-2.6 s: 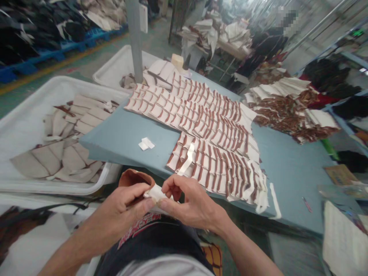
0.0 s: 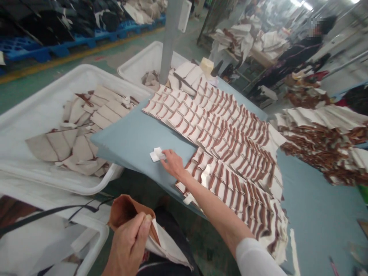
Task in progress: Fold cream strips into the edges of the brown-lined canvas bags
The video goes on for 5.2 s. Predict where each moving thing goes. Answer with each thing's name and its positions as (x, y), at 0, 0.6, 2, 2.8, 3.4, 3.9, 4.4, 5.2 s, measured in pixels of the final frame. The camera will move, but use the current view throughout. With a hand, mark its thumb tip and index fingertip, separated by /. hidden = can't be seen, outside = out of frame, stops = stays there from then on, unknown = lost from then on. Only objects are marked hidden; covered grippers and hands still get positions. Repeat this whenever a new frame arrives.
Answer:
brown-lined cream canvas bag: (148, 230) (142, 224) outside outside (152, 248) (155, 273) outside outside
white fabric label strip: (156, 155) (161, 153) (150, 274) (170, 258) (175, 231) (179, 275) (163, 267) (159, 258)
left hand: (149, 218)/(148, 237) (145, 208)/(143, 218) outside (124, 256)/outside (157, 249)/(154, 251) (165, 266)/(167, 271) (155, 258)/(157, 268) (155, 260)/(155, 271)
right hand: (163, 159)/(162, 153) (157, 150)/(159, 152) (189, 265)/(183, 238) (170, 275)/(168, 272) (166, 244)/(171, 260) outside (159, 272)/(171, 268) (157, 262)/(171, 259)

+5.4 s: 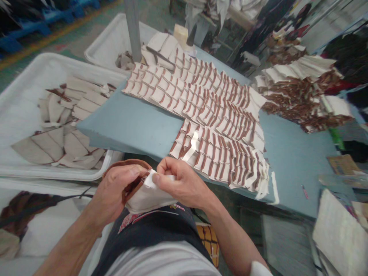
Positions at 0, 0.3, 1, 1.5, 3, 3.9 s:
brown-lined cream canvas bag: (144, 192) (147, 191) (138, 171) (138, 188) (148, 187) (146, 194)
white fabric label strip: (151, 180) (151, 179) (152, 179) (147, 179) (150, 210) (158, 210)
left hand: (147, 175)/(149, 185) (150, 178)/(149, 185) (148, 181)/(153, 183) (140, 178)/(140, 185) (141, 178)/(135, 188) (149, 182)/(153, 190)
right hand: (149, 180)/(160, 181) (150, 182)/(160, 179) (153, 172)/(160, 178) (144, 163)/(153, 181) (139, 181)/(165, 178) (160, 181)/(164, 184)

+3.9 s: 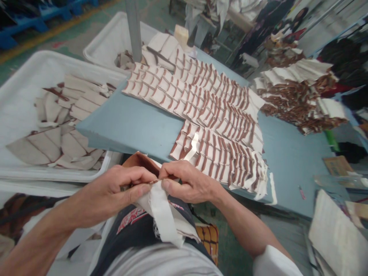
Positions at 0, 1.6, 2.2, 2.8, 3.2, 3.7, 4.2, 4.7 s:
brown-lined cream canvas bag: (151, 198) (160, 192) (165, 194) (162, 195) (164, 191) (160, 193) (148, 196) (148, 189)
white fabric label strip: (163, 215) (167, 217) (170, 220) (188, 213) (185, 210) (181, 217) (182, 227) (181, 225)
right hand: (164, 184)/(168, 187) (172, 184)/(168, 194) (157, 193)/(178, 198) (181, 170)/(181, 180) (177, 164)/(181, 175) (175, 168)/(178, 178) (143, 205)/(153, 198) (155, 185)/(158, 190)

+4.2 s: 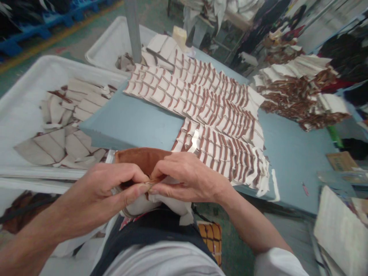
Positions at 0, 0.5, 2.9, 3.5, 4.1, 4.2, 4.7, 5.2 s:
brown-lined cream canvas bag: (148, 184) (149, 177) (157, 200) (150, 210) (150, 211) (149, 210) (143, 206) (120, 209)
white fabric label strip: (181, 212) (180, 210) (204, 230) hidden hidden hidden hidden hidden
left hand: (145, 183)/(142, 195) (142, 170)/(140, 184) (142, 182)/(143, 175) (127, 159)/(127, 195) (140, 185)/(127, 196) (137, 182)/(126, 195) (128, 176)/(123, 195) (128, 175)/(122, 197)
right hand: (144, 192)/(153, 187) (156, 175)/(158, 180) (158, 199)/(177, 200) (186, 169)/(193, 180) (166, 162)/(176, 170) (166, 162)/(177, 170) (166, 159)/(168, 167) (136, 178)/(142, 183)

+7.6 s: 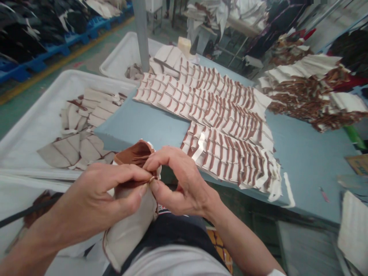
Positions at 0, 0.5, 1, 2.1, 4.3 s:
brown-lined cream canvas bag: (136, 210) (136, 203) (143, 190) (164, 175) (157, 174)
left hand: (136, 180)/(149, 189) (139, 169)/(144, 179) (140, 163)/(138, 179) (150, 164)/(154, 174) (149, 171)/(151, 182)
right hand: (153, 179)/(151, 179) (149, 178)/(154, 181) (150, 173)/(154, 173) (170, 170)/(170, 171) (166, 172)/(164, 180)

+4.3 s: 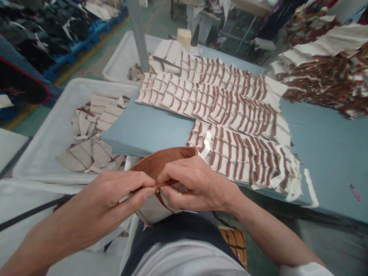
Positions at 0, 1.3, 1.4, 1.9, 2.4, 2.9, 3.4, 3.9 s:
brown-lined cream canvas bag: (158, 188) (144, 226) (142, 228) (154, 192) (152, 216) (149, 206) (147, 212) (137, 223)
left hand: (149, 186)/(153, 195) (160, 176)/(152, 181) (154, 182)/(149, 183) (157, 172)/(145, 193) (148, 179)/(138, 193) (154, 183)/(139, 201) (143, 187)/(137, 210) (147, 196)/(132, 210)
right hand: (167, 185)/(165, 195) (159, 192)/(166, 196) (157, 195)/(161, 200) (155, 179)/(168, 181) (150, 193)/(163, 189) (156, 186)/(161, 194) (140, 196)/(159, 192) (144, 196)/(161, 188)

